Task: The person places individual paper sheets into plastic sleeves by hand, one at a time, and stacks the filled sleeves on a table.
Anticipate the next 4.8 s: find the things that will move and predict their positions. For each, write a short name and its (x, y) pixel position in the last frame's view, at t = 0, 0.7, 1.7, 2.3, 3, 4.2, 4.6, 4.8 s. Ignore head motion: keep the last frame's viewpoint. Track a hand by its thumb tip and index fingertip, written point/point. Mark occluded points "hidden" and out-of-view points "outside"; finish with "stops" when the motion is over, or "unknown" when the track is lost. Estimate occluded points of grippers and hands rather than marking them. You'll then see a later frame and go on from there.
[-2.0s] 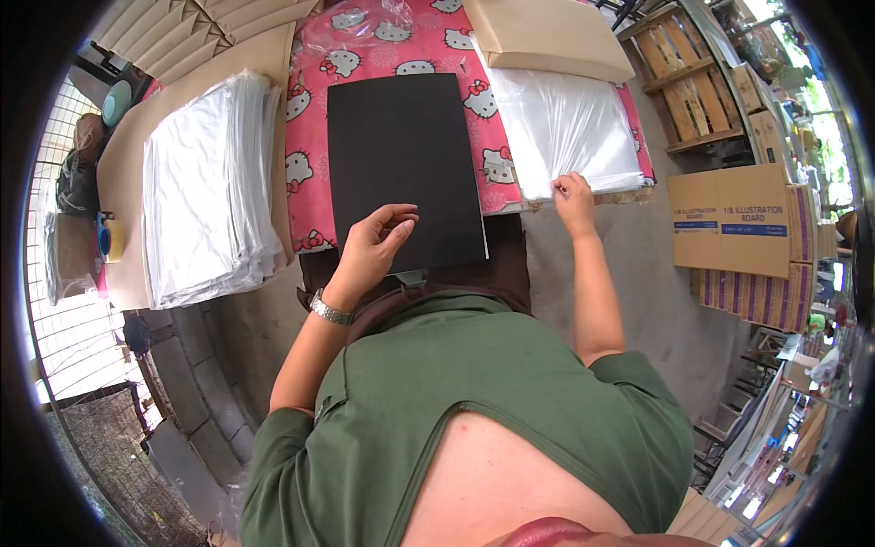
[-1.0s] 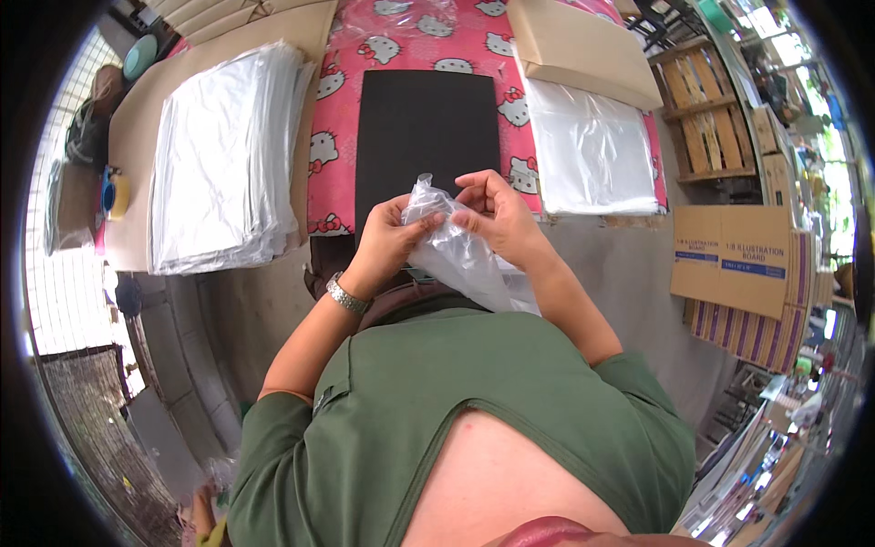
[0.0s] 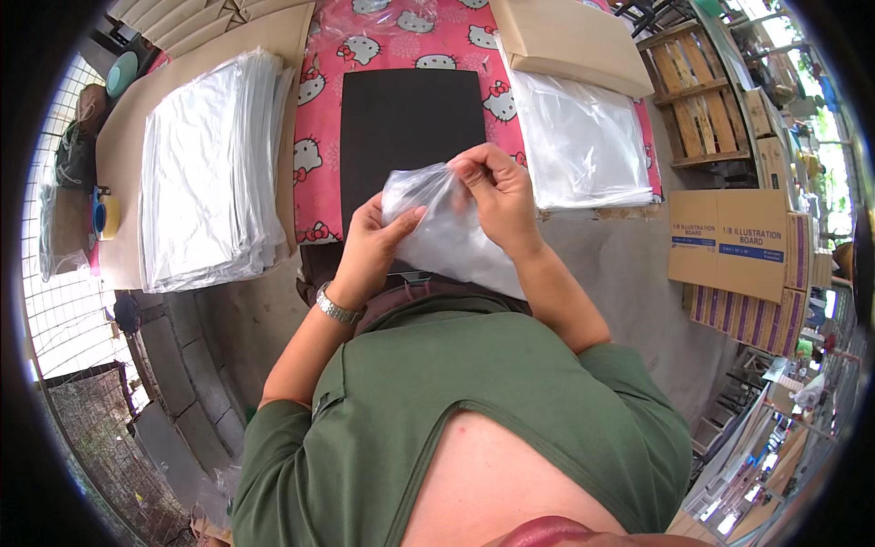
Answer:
clear plastic sleeve: (444, 226) (449, 232) (446, 215) (456, 192) (535, 162) (458, 248) (453, 227) (389, 216)
left hand: (420, 208)/(420, 195) (414, 208)/(416, 210) (389, 251)/(391, 248) (423, 176)/(429, 179) (522, 106)/(513, 104) (424, 256)/(424, 246) (370, 268)/(371, 263) (276, 190)/(320, 177)
right hand: (453, 165)/(459, 171) (469, 142)/(465, 153) (517, 121)/(516, 114) (562, 57)/(547, 70) (566, 52)/(550, 65) (519, 178)/(513, 187) (550, 133)/(530, 139) (491, 200)/(488, 216)

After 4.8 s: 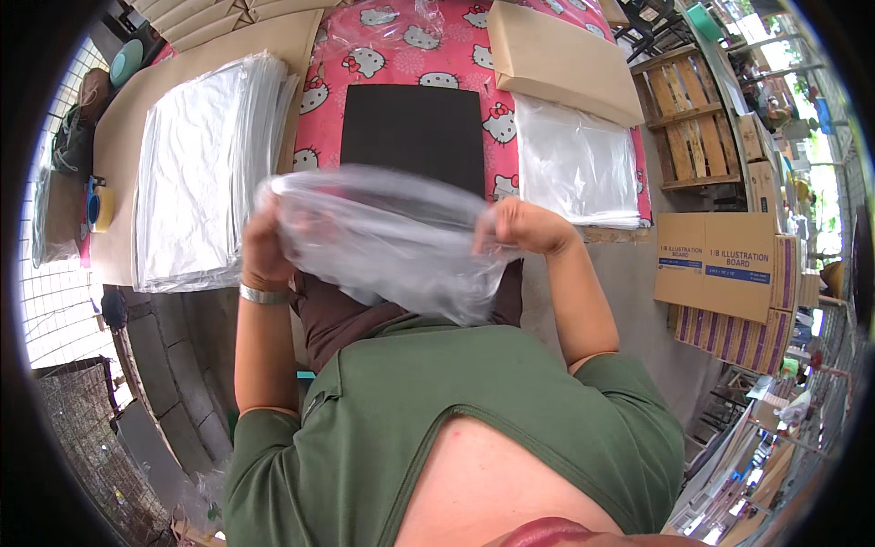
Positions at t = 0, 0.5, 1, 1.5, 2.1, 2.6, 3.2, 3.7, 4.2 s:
black-and-white board sheet: (413, 157) (413, 157) (413, 157) (414, 192) (422, 144) (439, 195) (443, 347) (450, 354) (256, 126)
clear plastic sleeve: (390, 235) (403, 199) (414, 131) (408, 108) (426, 55) (447, 201) (442, 355) (447, 361) (254, 126)
clear plastic sleeve: hidden hidden (419, 226) (400, 208) (290, 181) (353, 281) hidden hidden (371, 277)
left hand: (279, 202)/(322, 192) (299, 169)/(324, 161) (310, 133)/(334, 124) (342, 99)/(337, 103) (218, 33)/(233, 33) (301, 176)/(321, 181) (345, 251)/(343, 259) (361, 304)/(362, 277) (238, 251)/(247, 263)
right hand: (489, 224)/(484, 239) (490, 216)/(483, 216) (523, 124)/(505, 103) (469, 96)/(477, 100) (640, 46)/(621, 28) (621, 169)/(592, 146) (501, 241)/(498, 233) (510, 273)/(498, 252) (380, 175)/(378, 155)

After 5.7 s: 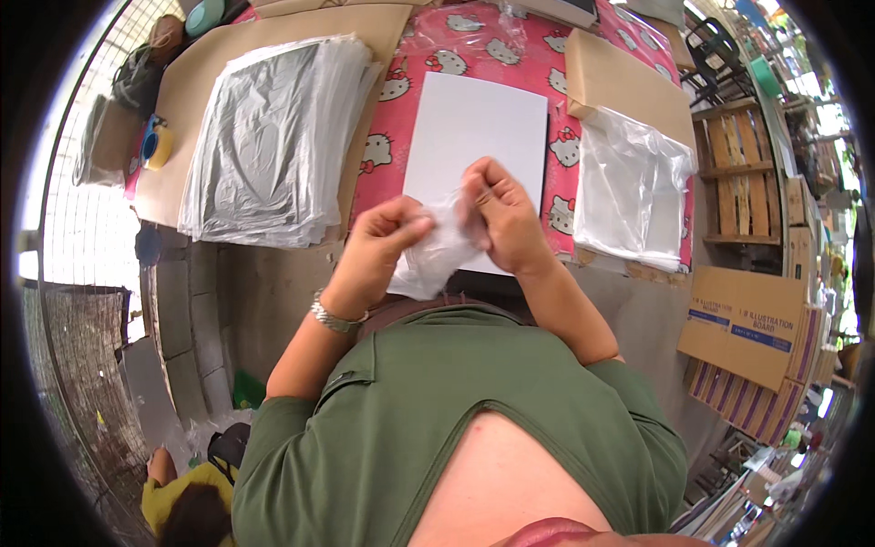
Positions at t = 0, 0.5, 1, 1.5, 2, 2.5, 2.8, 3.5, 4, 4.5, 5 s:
black-and-white board sheet: (476, 157) (476, 157) (476, 157) (476, 157) (471, 169) (500, 157) (503, 264) (477, 335) (482, 356) (490, 311) (450, 197)
clear plastic sleeve: (440, 249) (443, 245) (437, 211) (471, 134) (483, 84) (522, 100) (507, 274) (478, 334) (484, 351) (492, 311) (451, 196)
left hand: (427, 218)/(430, 220) (358, 217)/(376, 213) (344, 179)/(380, 165) (398, 114)/(406, 112) (417, 66)/(411, 72) (355, 34)/(361, 44) (364, 218)/(356, 229) (387, 212)/(389, 204) (401, 279)/(409, 256) (413, 232)/(414, 222) (392, 273)/(397, 265)
right hand: (475, 187)/(470, 191) (540, 222)/(528, 234) (540, 229)/(525, 225) (546, 139)/(542, 123) (549, 84)/(550, 90) (697, 125)/(678, 100) (680, 277)/(675, 239) (554, 233)/(551, 220) (559, 302)/(554, 280) (538, 230)/(538, 222) (528, 285)/(529, 278)

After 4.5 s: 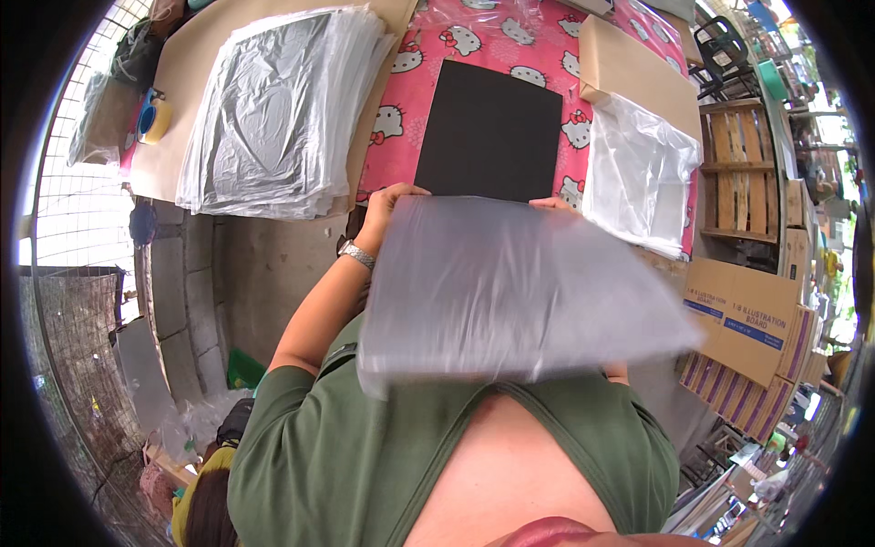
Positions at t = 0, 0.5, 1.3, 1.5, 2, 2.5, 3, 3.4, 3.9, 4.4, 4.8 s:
black-and-white board sheet: (499, 287) (462, 171) (290, 66) (260, 102) (254, 108) stops
clear plastic sleeve: (499, 287) (462, 171) (289, 67) (260, 102) (253, 108) stops
clear plastic sleeve: (641, 174) (641, 174) (641, 174) (641, 174) (641, 174) (641, 174) (644, 193) (648, 197) stops
left hand: (421, 206)/(423, 196) (398, 247)/(403, 239) (223, 186)/(218, 174) (202, 202)/(197, 192) (178, 212)/(179, 191) (310, 157)/(322, 136) (356, 191)/(373, 180) (388, 194)/(403, 187) (397, 221)/(410, 214) (415, 217)/(427, 212) (414, 224)/(426, 218)
right hand: (546, 209)/(545, 202) (534, 263)/(535, 256) (367, 154)/(360, 163) (324, 172)/(323, 181) (616, 164)/(633, 152) (621, 182)/(637, 180) (596, 202)/(592, 195) (622, 217)/(631, 215) (608, 206)/(622, 197) (623, 206)/(634, 200) (599, 215)/(607, 218)

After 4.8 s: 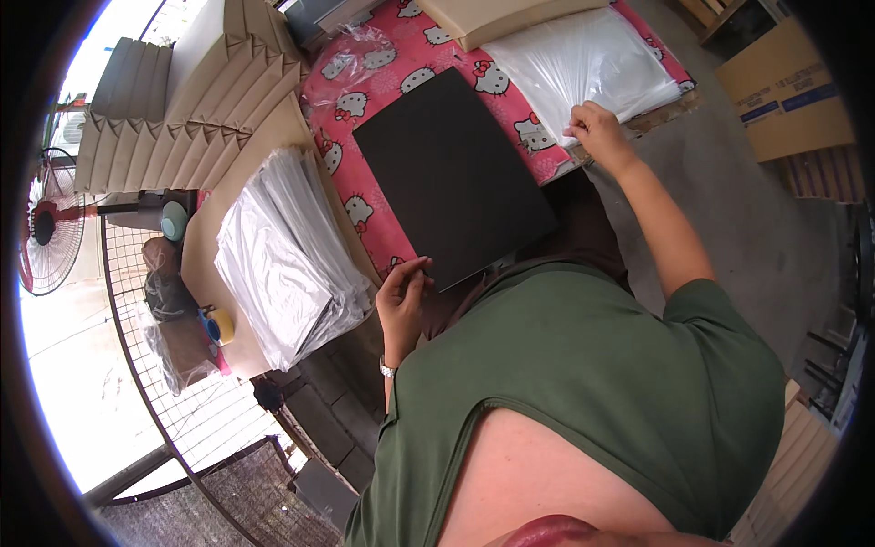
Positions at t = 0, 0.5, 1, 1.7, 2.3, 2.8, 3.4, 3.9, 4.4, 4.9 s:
black-and-white board sheet: (453, 175) (453, 175) (453, 175) (453, 175) (453, 175) (453, 175) (453, 175) (457, 178) (436, 173) (425, 180)
clear plastic sleeve: (582, 72) (582, 74) (549, 169) (500, 230) (471, 249) (477, 198) (421, 163) (411, 106) (374, 100) (396, 170)
left hand: (419, 273)/(425, 262) (417, 277)/(422, 264) (475, 261)/(466, 229) (438, 245)/(424, 237) (385, 310)/(392, 288) (384, 264)/(389, 247) (330, 232)/(349, 210) (350, 139)/(354, 141) (312, 140)/(319, 140) (211, 267)/(225, 260)
right hand: (571, 128)/(578, 123) (588, 88)/(590, 84) (508, 236)/(506, 234) (440, 202)/(441, 201) (489, 177)/(488, 195) (488, 119)/(484, 135) (506, 95)/(469, 83) (456, 72)/(457, 66) (425, 46)/(428, 47) (518, 27)/(493, 41)

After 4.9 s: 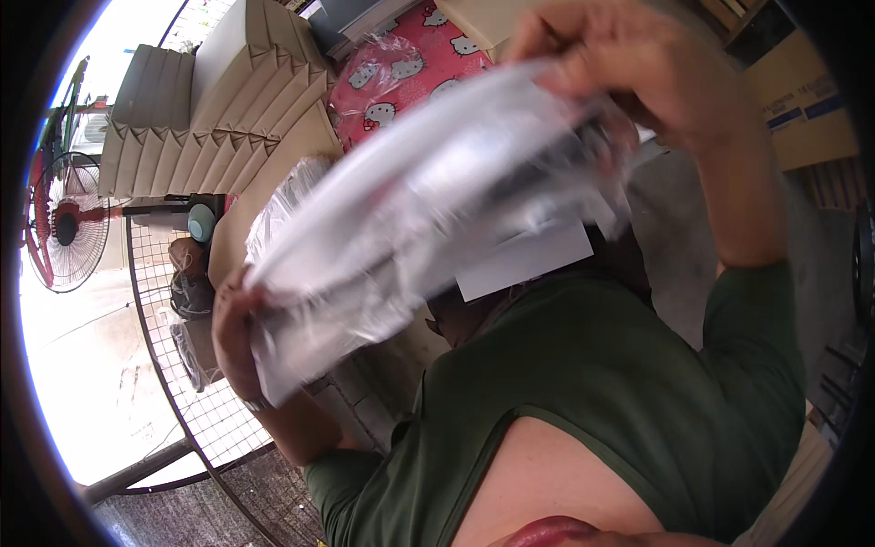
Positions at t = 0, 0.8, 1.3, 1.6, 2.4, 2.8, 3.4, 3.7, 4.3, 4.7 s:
black-and-white board sheet: (458, 212) (531, 336) (540, 343) (537, 326) (305, 268) (303, 272) (302, 270) (305, 267) stops
clear plastic sleeve: (431, 212) (538, 337) (545, 350) (541, 329) (302, 262) (303, 269) stops
clear plastic sleeve: (612, 86) (612, 86) (612, 86) (612, 86) (612, 86) (596, 85) (590, 97) (546, 135) (558, 197) (517, 261)
left hand: (245, 286)/(259, 278) (441, 277)/(450, 281) (444, 323)/(437, 299) (471, 286)/(466, 266) (298, 336)/(297, 335) (295, 353)/(279, 348) (392, 305)/(384, 290) (330, 342)/(311, 324) (415, 299)/(399, 284) (454, 261)/(440, 271)
right hand: (553, 70)/(527, 81) (579, 218)/(571, 210) (592, 256)/(573, 234) (565, 225)/(557, 220) (616, 55)/(642, 59) (576, 55)/(577, 51) (577, 143)/(572, 144) (527, 194)/(519, 196) (479, 255)/(463, 256) (457, 211)/(469, 211)

